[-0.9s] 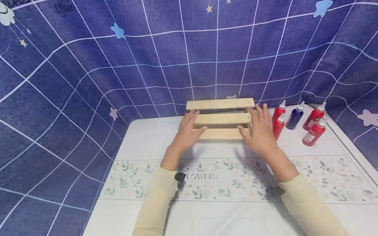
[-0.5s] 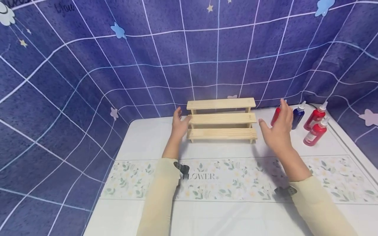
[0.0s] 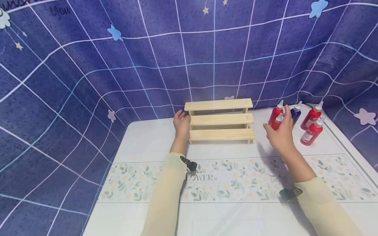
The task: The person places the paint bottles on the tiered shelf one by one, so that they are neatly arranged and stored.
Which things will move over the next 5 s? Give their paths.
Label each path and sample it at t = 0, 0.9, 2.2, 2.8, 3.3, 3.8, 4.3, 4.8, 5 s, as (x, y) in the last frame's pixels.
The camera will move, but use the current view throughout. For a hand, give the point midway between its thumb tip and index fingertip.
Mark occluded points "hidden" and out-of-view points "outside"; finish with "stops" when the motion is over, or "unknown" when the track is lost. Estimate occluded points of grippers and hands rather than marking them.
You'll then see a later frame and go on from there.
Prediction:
red paint bottle: (276, 124) (275, 127) (256, 114) (247, 112) (245, 110) (242, 109) stops
right hand: (273, 114) (273, 124) (253, 110) (244, 109) (243, 107) (240, 107) (240, 110) (257, 112) (264, 113)

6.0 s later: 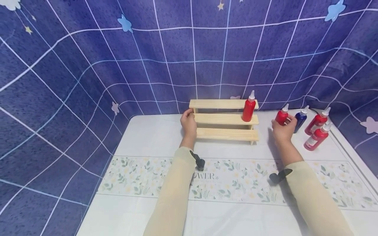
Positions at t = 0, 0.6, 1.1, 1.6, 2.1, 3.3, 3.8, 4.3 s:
red paint bottle: (282, 117) (278, 117) (277, 116) (272, 116) (261, 117) (241, 116) (237, 113) (236, 111)
right hand: (276, 117) (275, 115) (276, 112) (271, 112) (260, 112) (238, 114) (233, 110) (232, 107)

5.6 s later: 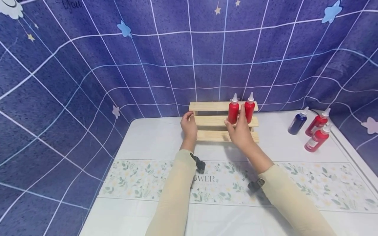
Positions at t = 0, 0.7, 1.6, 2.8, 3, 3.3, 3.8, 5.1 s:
dark blue paint bottle: (298, 122) (298, 122) (298, 122) (298, 122) (298, 122) (298, 122) (300, 119) (275, 117)
right hand: (230, 112) (234, 120) (261, 112) (290, 112) (295, 113) (298, 117) (299, 122) (271, 115)

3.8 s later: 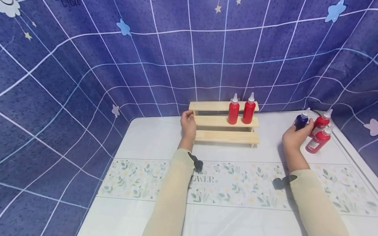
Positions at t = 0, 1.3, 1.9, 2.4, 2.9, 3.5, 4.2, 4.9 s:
dark blue paint bottle: (301, 121) (276, 118) (267, 121) (260, 123) (252, 124) (243, 125) (234, 124) (226, 122)
right hand: (300, 122) (272, 115) (262, 118) (255, 120) (248, 122) (238, 124) (228, 126) (221, 122)

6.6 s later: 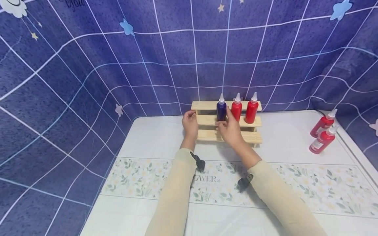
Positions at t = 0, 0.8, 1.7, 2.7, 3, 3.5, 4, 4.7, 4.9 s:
right hand: (219, 115) (218, 115) (227, 121) (246, 119) (249, 120) (262, 117) (279, 112) (301, 111) (307, 112)

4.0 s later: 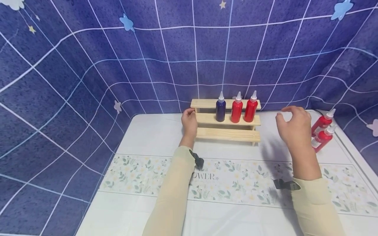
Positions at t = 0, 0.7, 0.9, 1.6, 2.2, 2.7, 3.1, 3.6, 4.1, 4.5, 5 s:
red paint bottle: (322, 139) (322, 139) (322, 139) (322, 139) (322, 139) (317, 140) (318, 139) (316, 139) (307, 136) (295, 135) (287, 133)
right hand: (279, 111) (301, 111) (306, 112) (312, 114) (323, 119) (325, 128) (318, 136) (320, 134) (308, 130) (298, 128) (292, 126)

